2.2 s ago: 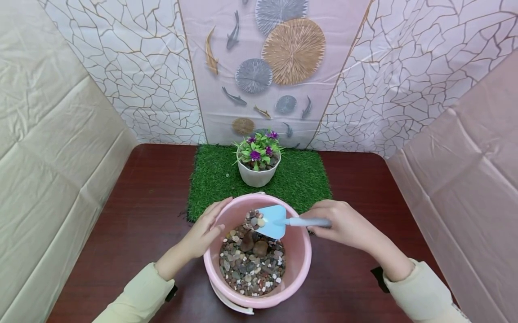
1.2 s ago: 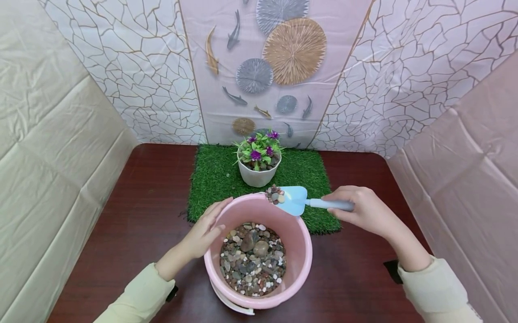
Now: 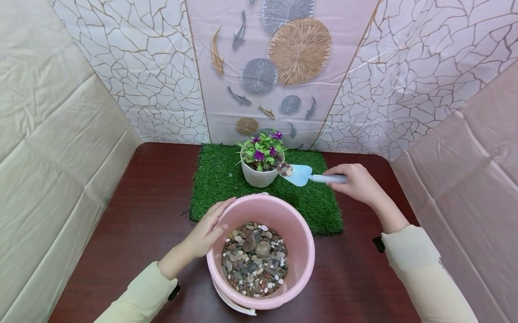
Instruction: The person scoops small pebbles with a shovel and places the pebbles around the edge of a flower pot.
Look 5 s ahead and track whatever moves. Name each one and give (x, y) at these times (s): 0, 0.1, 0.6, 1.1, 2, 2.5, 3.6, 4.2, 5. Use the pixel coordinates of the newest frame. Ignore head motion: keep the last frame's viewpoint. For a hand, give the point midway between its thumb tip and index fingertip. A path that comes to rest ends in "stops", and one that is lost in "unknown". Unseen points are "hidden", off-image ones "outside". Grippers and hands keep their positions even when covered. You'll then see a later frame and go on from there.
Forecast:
light blue shovel: (309, 177) (309, 176) (305, 167) (301, 162) (288, 148) (289, 146) (303, 155) (308, 165) (273, 232)
scoop of small pebbles: (285, 170) (285, 169) (283, 163) (281, 159) hidden hidden hidden hidden hidden
right hand: (331, 179) (330, 178) (323, 171) (316, 164) (300, 150) (301, 147) (319, 157) (330, 168) (291, 232)

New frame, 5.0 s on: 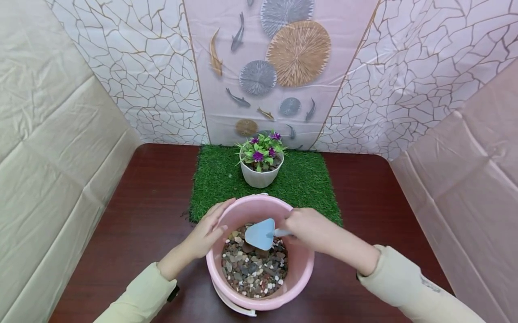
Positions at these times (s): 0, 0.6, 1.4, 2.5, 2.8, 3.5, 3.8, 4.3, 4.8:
light blue shovel: (273, 233) (261, 238) (257, 241) (262, 240) (272, 233) (300, 202) (306, 192) (311, 180) (310, 173)
scoop of small pebbles: hidden hidden (231, 237) (231, 237) (241, 229) (268, 195) (276, 184) (285, 171) (286, 164)
right hand: (291, 233) (279, 238) (277, 240) (288, 240) (299, 233) (328, 205) (333, 195) (335, 183) (332, 176)

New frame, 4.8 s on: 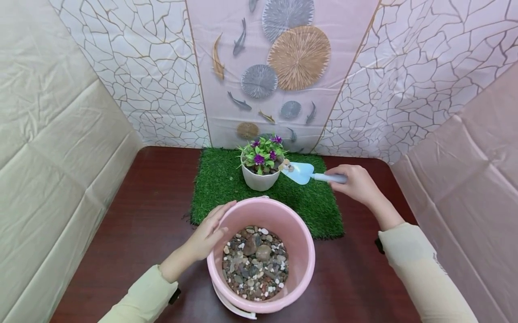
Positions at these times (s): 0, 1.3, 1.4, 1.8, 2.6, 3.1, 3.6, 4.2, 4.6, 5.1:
light blue shovel: (311, 175) (304, 167) (304, 166) (304, 165) (307, 171) (309, 178) (310, 187) (314, 202) (318, 207) (320, 216)
right hand: (333, 178) (321, 168) (321, 167) (319, 165) (323, 171) (329, 181) (331, 194) (330, 213) (332, 220) (330, 229)

